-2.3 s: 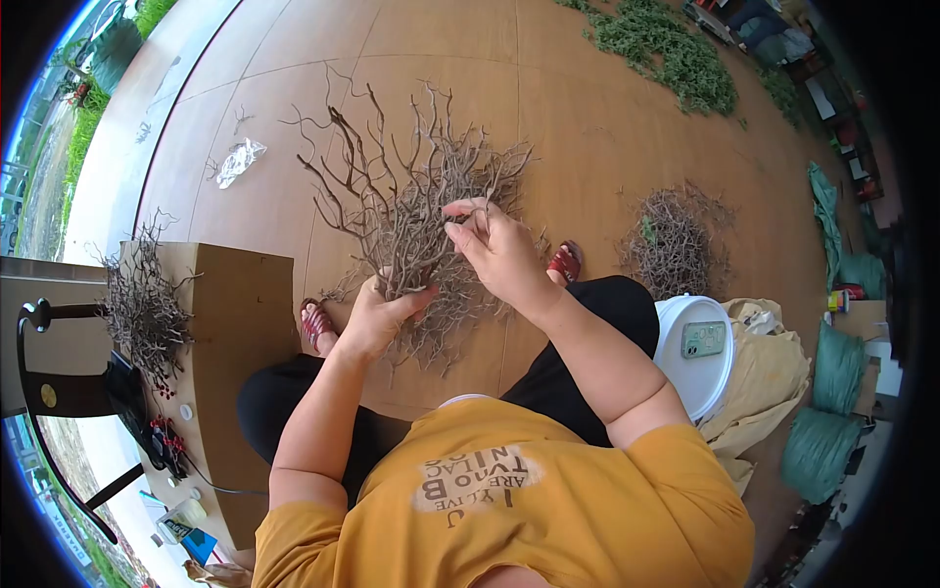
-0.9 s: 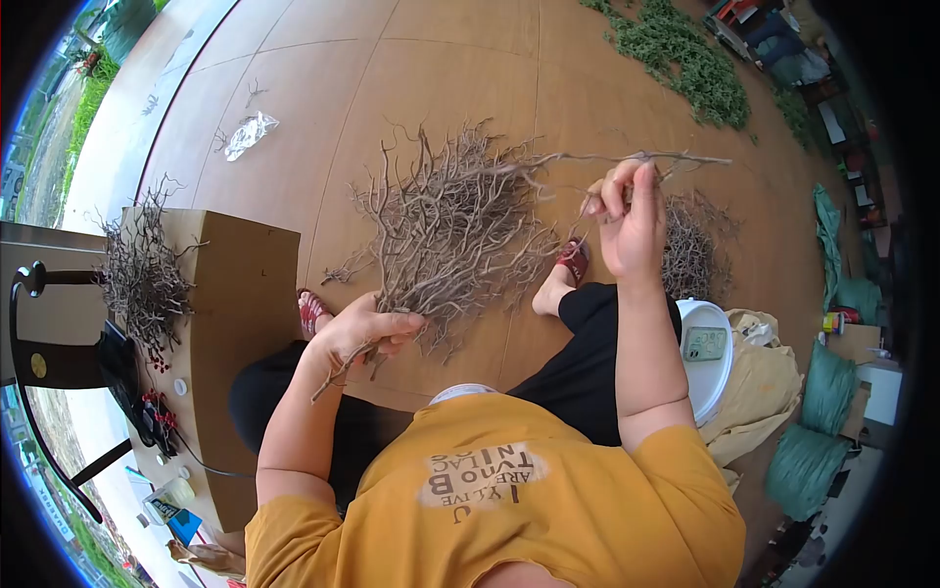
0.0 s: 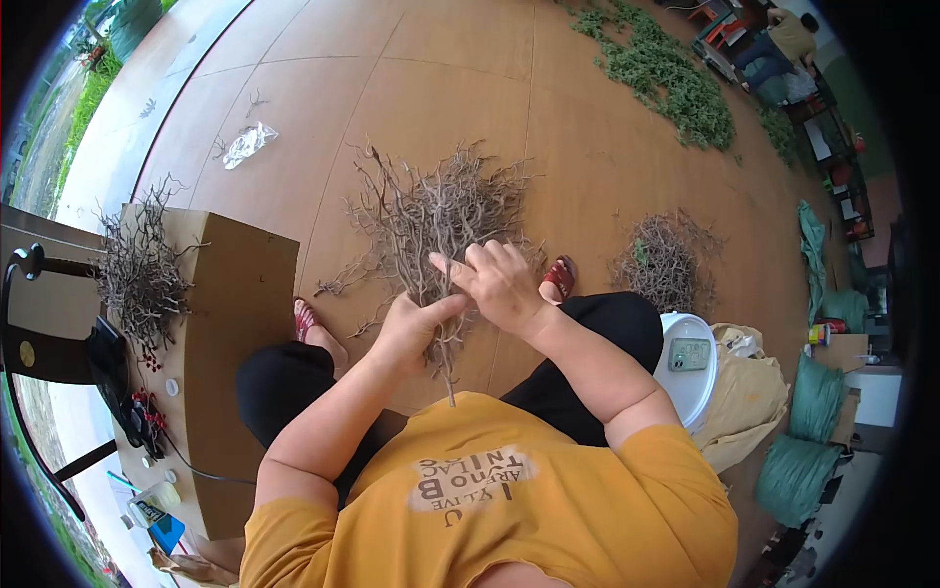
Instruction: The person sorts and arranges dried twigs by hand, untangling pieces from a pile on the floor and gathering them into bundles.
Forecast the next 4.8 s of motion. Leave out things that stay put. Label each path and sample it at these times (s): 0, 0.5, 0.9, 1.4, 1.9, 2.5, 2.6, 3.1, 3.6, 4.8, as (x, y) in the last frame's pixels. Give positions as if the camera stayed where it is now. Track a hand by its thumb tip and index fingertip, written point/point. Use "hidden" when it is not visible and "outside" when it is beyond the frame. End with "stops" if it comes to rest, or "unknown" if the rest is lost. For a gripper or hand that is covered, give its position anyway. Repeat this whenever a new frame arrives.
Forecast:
bundle of dried twigs: (426, 250) (433, 255) (450, 265) (452, 258) (447, 285) (475, 253) (479, 254) (414, 222) (437, 217) (442, 255)
left hand: (458, 297)/(456, 290) (435, 329)/(430, 328) (461, 333)/(458, 324) (451, 320)/(451, 316) (420, 365)/(416, 359) (436, 322)/(454, 335) (454, 320)/(460, 337) (401, 271)/(422, 263) (416, 270)/(404, 248) (445, 315)/(441, 294)
right hand: (463, 278)/(440, 256) (620, 167)/(609, 166) (447, 247)/(448, 213) (462, 239)/(462, 238) (653, 160)/(656, 193) (479, 225)/(466, 231) (497, 219)/(490, 223) (455, 241)/(443, 257) (453, 240)/(449, 236) (487, 212)/(483, 226)

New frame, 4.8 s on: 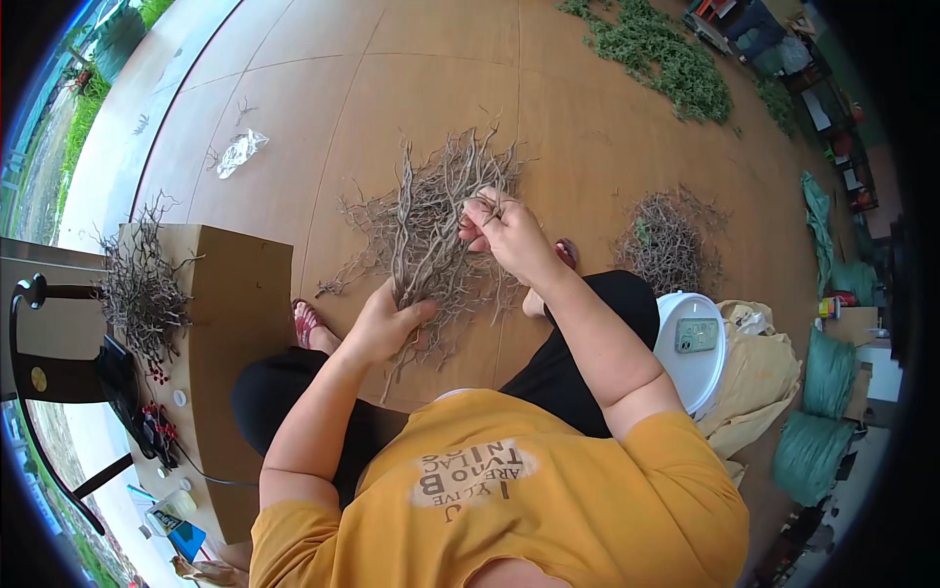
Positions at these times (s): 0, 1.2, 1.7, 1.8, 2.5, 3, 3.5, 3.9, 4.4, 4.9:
bundle of dried twigs: (426, 250) (188, 337) (282, 281) (345, 273) (336, 228) (333, 245) (108, 273) (123, 283) (138, 278) hidden
left hand: (434, 310)/(430, 289) (259, 399)/(242, 381) (344, 381)/(329, 350) (370, 364)/(354, 339) (391, 309)/(371, 295) (362, 310)/(354, 298) (147, 288)/(149, 290) (131, 310)/(126, 327) (172, 339)/(156, 329) (372, 307)/(367, 293)
right hand: (468, 203)/(466, 217) (521, 158)/(518, 167) (367, 270)/(348, 280) (375, 273)/(355, 287) (420, 236)/(412, 243) (400, 232)/(392, 242) (415, 235)/(409, 241) (419, 228)/(403, 242) (642, 168)/(646, 167) (707, 203)/(706, 190)

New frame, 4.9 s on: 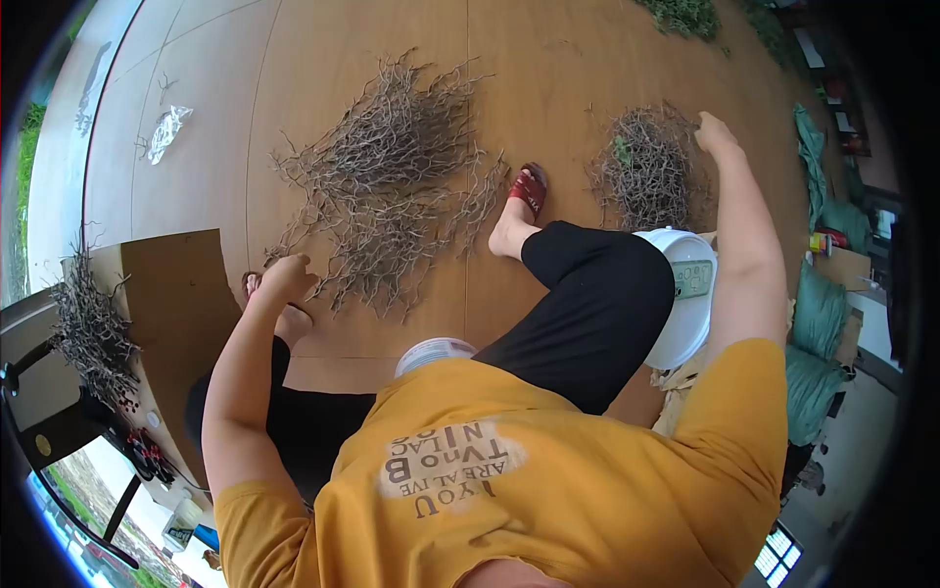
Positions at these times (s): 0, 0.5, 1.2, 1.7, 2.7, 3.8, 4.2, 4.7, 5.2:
bundle of dried twigs: hidden hidden (326, 148) (270, 184) (230, 209) (289, 255) (341, 260) (357, 295) (179, 311)
left hand: (311, 279)/(306, 262) (324, 290)/(318, 283) (374, 311)/(370, 201) (332, 299)/(308, 286) (244, 250)/(236, 258) (297, 328)/(280, 323) (395, 380)/(386, 339) (399, 421)/(390, 458) (234, 339)/(234, 357)
right hand: (705, 130)/(702, 114) (486, 188)/(480, 184) (381, 180)/(360, 211) (288, 213)/(305, 217) (558, 59)/(554, 109) (334, 256)/(339, 265) (356, 294)/(375, 317) (465, 291)/(467, 337) (726, 144)/(743, 141)

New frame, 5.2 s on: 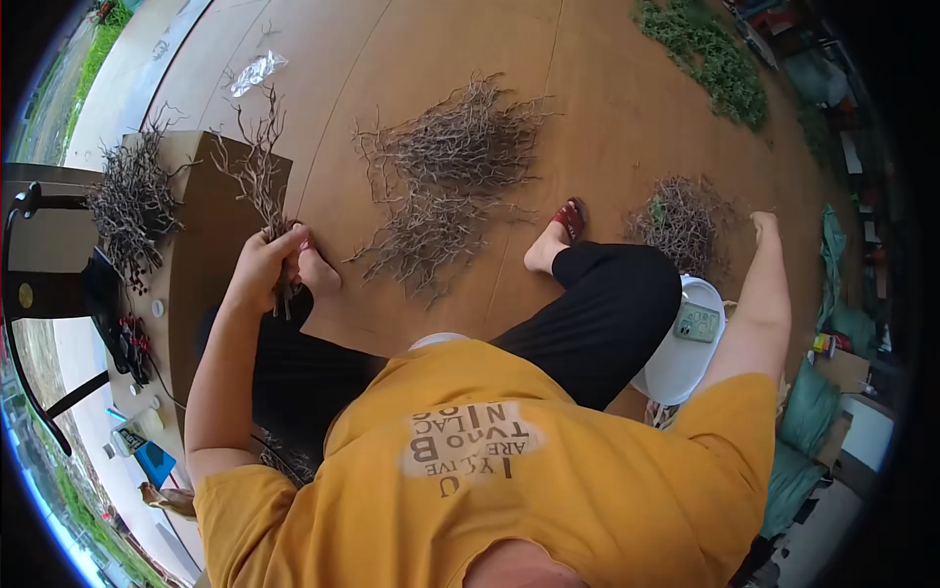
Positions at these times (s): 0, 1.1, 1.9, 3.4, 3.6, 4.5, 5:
bundle of dried twigs: (264, 184) (270, 162) (194, 120) (274, 146) (214, 146) (383, 119) (421, 118)
forked dried twig: hidden (421, 181) (403, 165) (366, 169) hidden hidden hidden
left hand: (304, 229)/(295, 246) (312, 188)/(310, 209) (270, 165)/(269, 166) (307, 176)/(321, 187) (251, 195)/(263, 205) (409, 196)/(402, 179) (459, 217)/(424, 164)
right hand: (748, 210)/(763, 211) (462, 196)/(459, 203) (493, 193)/(490, 178) (423, 193)/(409, 157) (457, 173)/(442, 147) (440, 154)/(426, 140) (457, 123)/(463, 131)

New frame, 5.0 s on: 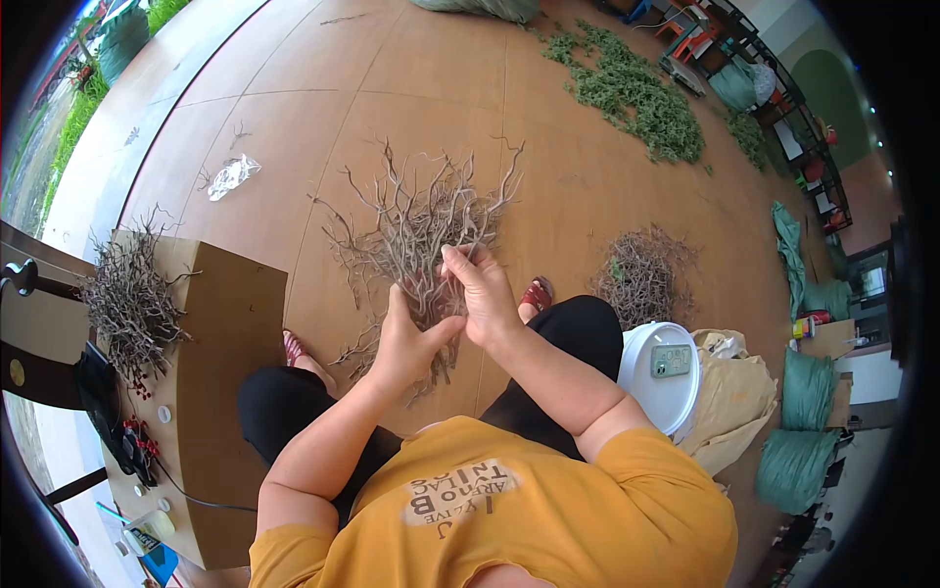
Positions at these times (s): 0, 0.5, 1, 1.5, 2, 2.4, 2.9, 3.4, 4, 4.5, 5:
bundle of dried twigs: (419, 243) (408, 240) (426, 235) (379, 227) (385, 229) (422, 226) (420, 252) (386, 356) (129, 295) (272, 201) hidden
left hand: (460, 324)/(422, 281) (442, 318)/(414, 257) (442, 331)/(426, 269) (411, 305)/(386, 262) (414, 299)/(377, 259) (430, 306)/(407, 265) (438, 327)/(399, 285) (367, 445)/(364, 431) (114, 309)/(99, 320) (201, 277)/(254, 223) (258, 257)/(353, 226)
right hand: (450, 246)/(455, 252) (466, 249)/(463, 246) (475, 239)/(468, 221) (454, 251)/(450, 245) (442, 251)/(436, 246) (454, 230)/(442, 229) (467, 248)/(468, 258) (610, 311)/(615, 332) (648, 232)/(649, 221) (660, 246)/(663, 241) (432, 232)/(457, 228)

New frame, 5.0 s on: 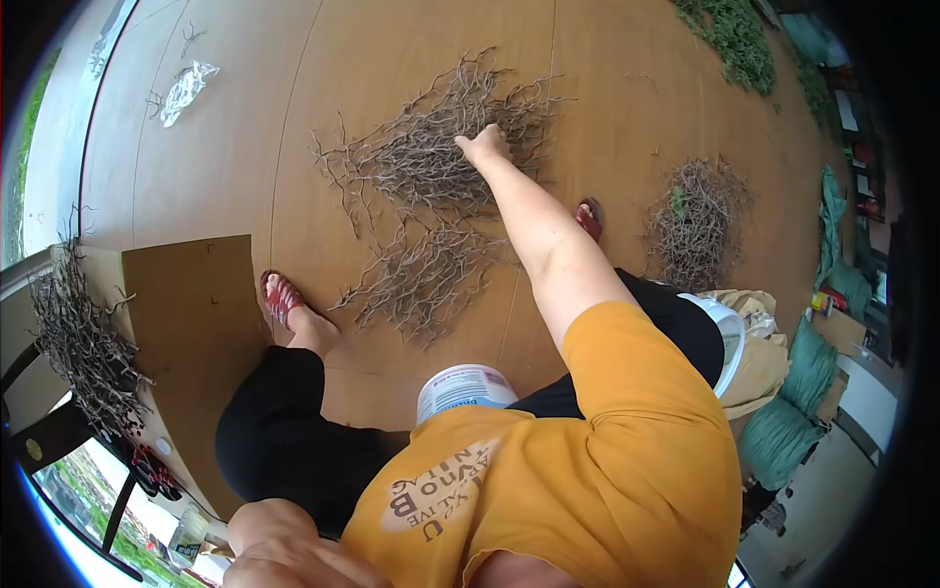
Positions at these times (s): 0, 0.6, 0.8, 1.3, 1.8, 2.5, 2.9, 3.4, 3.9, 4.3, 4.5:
long curly dried twig bunch: hidden (601, 89) (538, 306) (546, 304) (380, 467) (109, 323) (197, 289) (402, 360) (353, 291) (245, 397) (171, 424)
thin branching dried twig: (497, 250) (497, 250) (497, 250) (497, 250) (497, 250) (497, 250) (476, 250) (496, 381) (456, 291) (352, 369) (123, 412)
right hand: (458, 139)/(492, 132) (563, 139)/(573, 142) (497, 431)/(515, 405) (522, 353)/(510, 342) (692, 173)/(680, 179) (503, 264)/(518, 219) (547, 248)/(539, 243) (534, 323)/(513, 316) (482, 322)/(471, 333) (737, 167)/(725, 179) (634, 184)/(619, 188)

